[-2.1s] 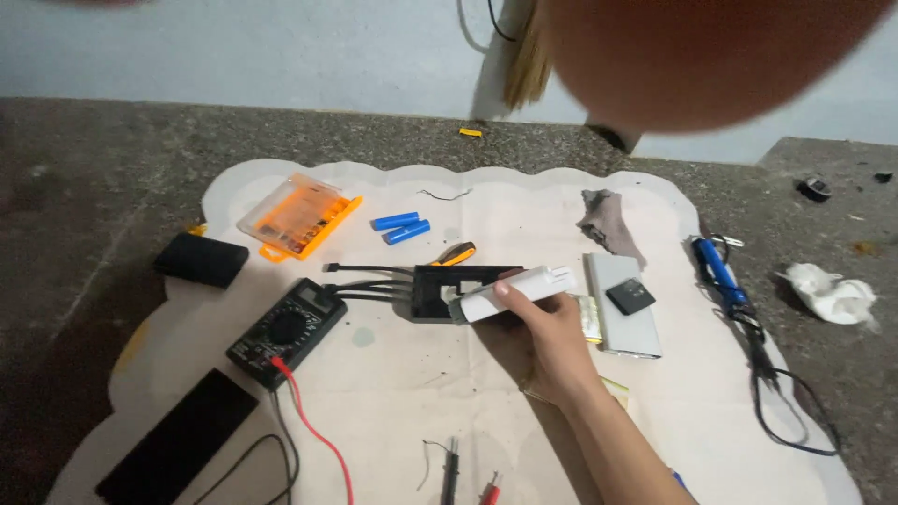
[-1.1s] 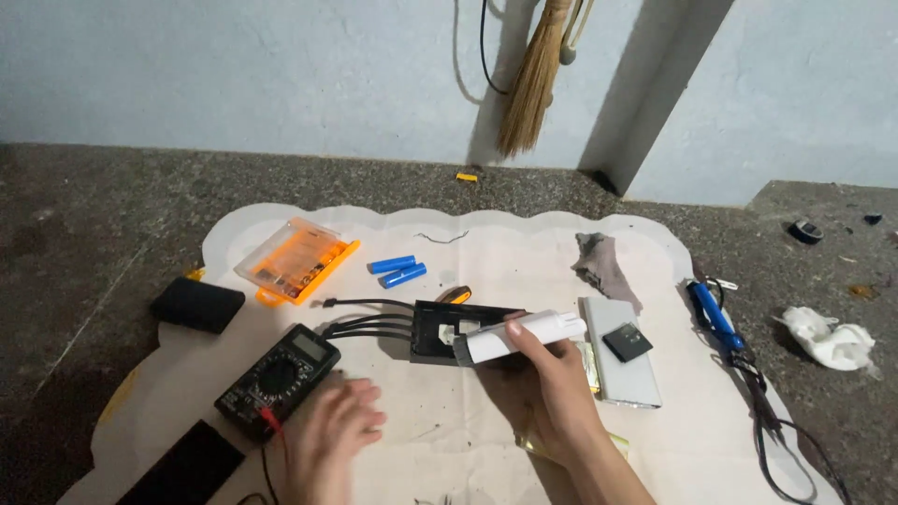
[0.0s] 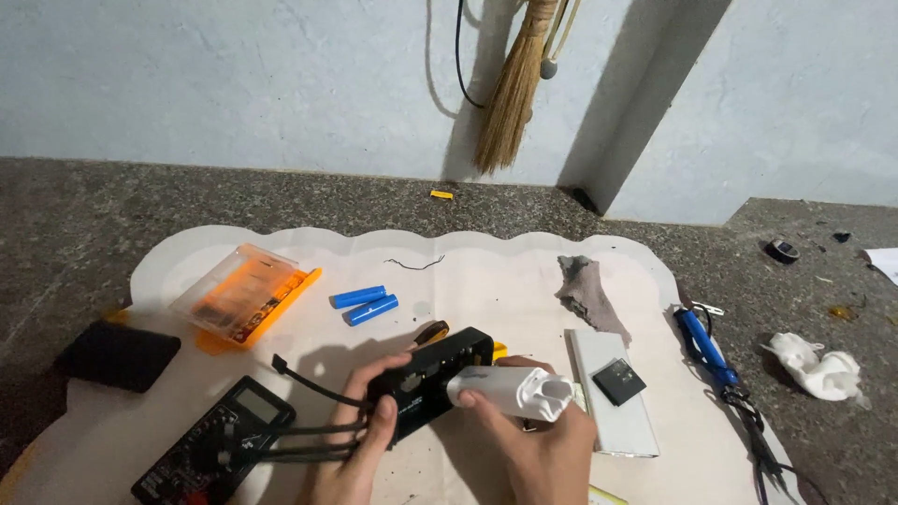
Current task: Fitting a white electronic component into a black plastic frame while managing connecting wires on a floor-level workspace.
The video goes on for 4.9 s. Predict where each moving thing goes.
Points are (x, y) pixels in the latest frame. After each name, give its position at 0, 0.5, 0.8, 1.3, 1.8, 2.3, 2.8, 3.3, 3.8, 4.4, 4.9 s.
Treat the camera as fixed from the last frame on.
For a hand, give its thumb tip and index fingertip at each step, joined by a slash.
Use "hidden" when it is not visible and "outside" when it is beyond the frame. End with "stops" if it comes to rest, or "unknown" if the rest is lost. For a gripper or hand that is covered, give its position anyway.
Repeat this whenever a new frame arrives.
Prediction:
white handheld device with dark tip: (508, 391) (503, 391) (488, 404) (484, 402) (493, 398) (500, 393) (490, 397) (472, 414) (471, 414) (470, 426) (455, 440)
black plastic frame with attached cables: (428, 382) (442, 381) (443, 386) (438, 382) (439, 385) (436, 387) (438, 385) (439, 387) (439, 387) (418, 420) (420, 420)
left hand: (385, 394)/(409, 362) (416, 417)/(412, 345) (399, 411)/(426, 357) (392, 405)/(411, 362) (388, 399)/(415, 366) (384, 393)/(409, 363) (389, 396)/(417, 364) (392, 397)/(417, 371) (389, 393)/(415, 368) (358, 374)/(406, 372) (365, 402)/(403, 353)
right hand: (464, 399)/(495, 373) (462, 397)/(487, 392) (439, 410)/(469, 391) (446, 407)/(469, 394) (453, 403)/(478, 394) (461, 394)/(486, 401) (448, 406)/(470, 402) (423, 427)/(450, 407) (429, 421)/(448, 413) (429, 456)/(452, 394) (413, 478)/(430, 411)

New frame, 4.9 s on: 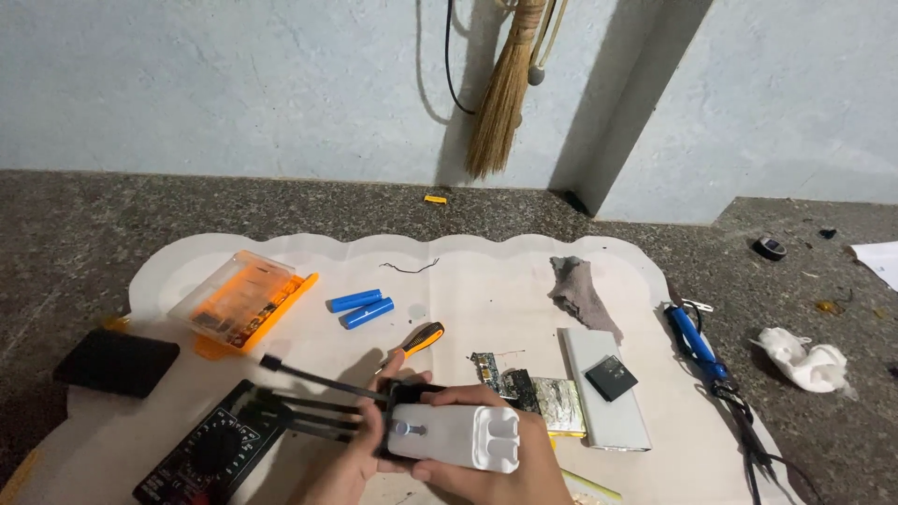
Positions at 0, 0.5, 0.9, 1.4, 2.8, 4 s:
white handheld device with dark tip: (452, 435) (458, 424) (456, 428) (449, 435) (472, 434) (453, 428)
left hand: (363, 401)/(400, 353) (391, 395)/(424, 363) (390, 395)/(431, 370) (383, 391)/(428, 372) (378, 392)/(428, 373) (376, 391)/(429, 376)
right hand: (411, 473)/(427, 408) (425, 448)/(437, 407) (427, 448)/(436, 410) (411, 460)/(429, 414) (436, 464)/(451, 413) (421, 442)/(428, 412)

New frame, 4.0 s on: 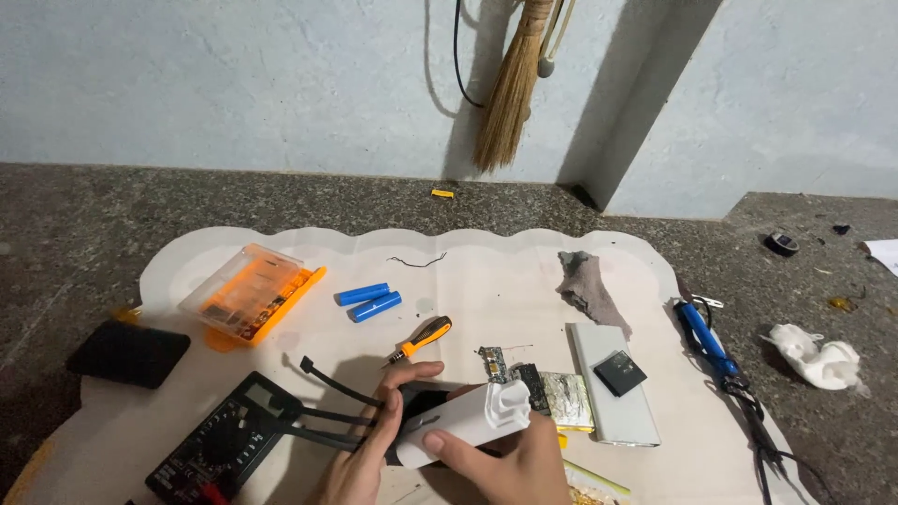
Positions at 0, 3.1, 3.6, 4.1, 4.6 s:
white handheld device with dark tip: (462, 422) (686, 491) (484, 424) (505, 399) hidden
black plastic frame with attached cables: (422, 417) (437, 440) (419, 454) (421, 438) (421, 453)
left hand: (386, 384)/(438, 370) (372, 378)/(416, 367) (388, 407)/(404, 369) (398, 385)/(400, 376) (410, 398)/(412, 396)
right hand: (430, 436)/(437, 406) (656, 455)/(597, 385) (443, 444)/(438, 426) (470, 393)/(482, 397) (463, 411)/(459, 397)

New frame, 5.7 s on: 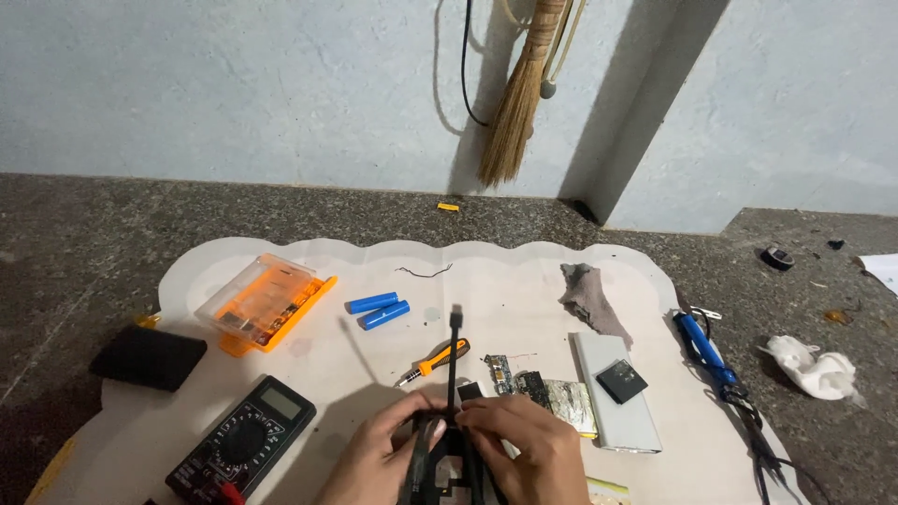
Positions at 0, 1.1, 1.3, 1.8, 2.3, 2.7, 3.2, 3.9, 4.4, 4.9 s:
black plastic frame with attached cables: (449, 466) (445, 463) (443, 464) (437, 468) (431, 479) (432, 486) stops
left hand: (443, 432)/(456, 420) (431, 431)/(453, 402) (431, 428)/(447, 407) (418, 436)/(439, 418) (420, 447)/(434, 447) (432, 456)/(441, 427) (430, 446)/(440, 438) (434, 454)/(439, 452) (435, 452)/(445, 440) (438, 471)/(442, 435)
right hand: (469, 426)/(460, 424) (466, 422)/(463, 413) (468, 422)/(461, 413) (456, 427)/(452, 421) (457, 443)/(447, 431) (452, 442)/(455, 451) (452, 442)/(456, 451) (448, 441)/(447, 449) (456, 433)/(453, 436) (446, 455)/(450, 451)

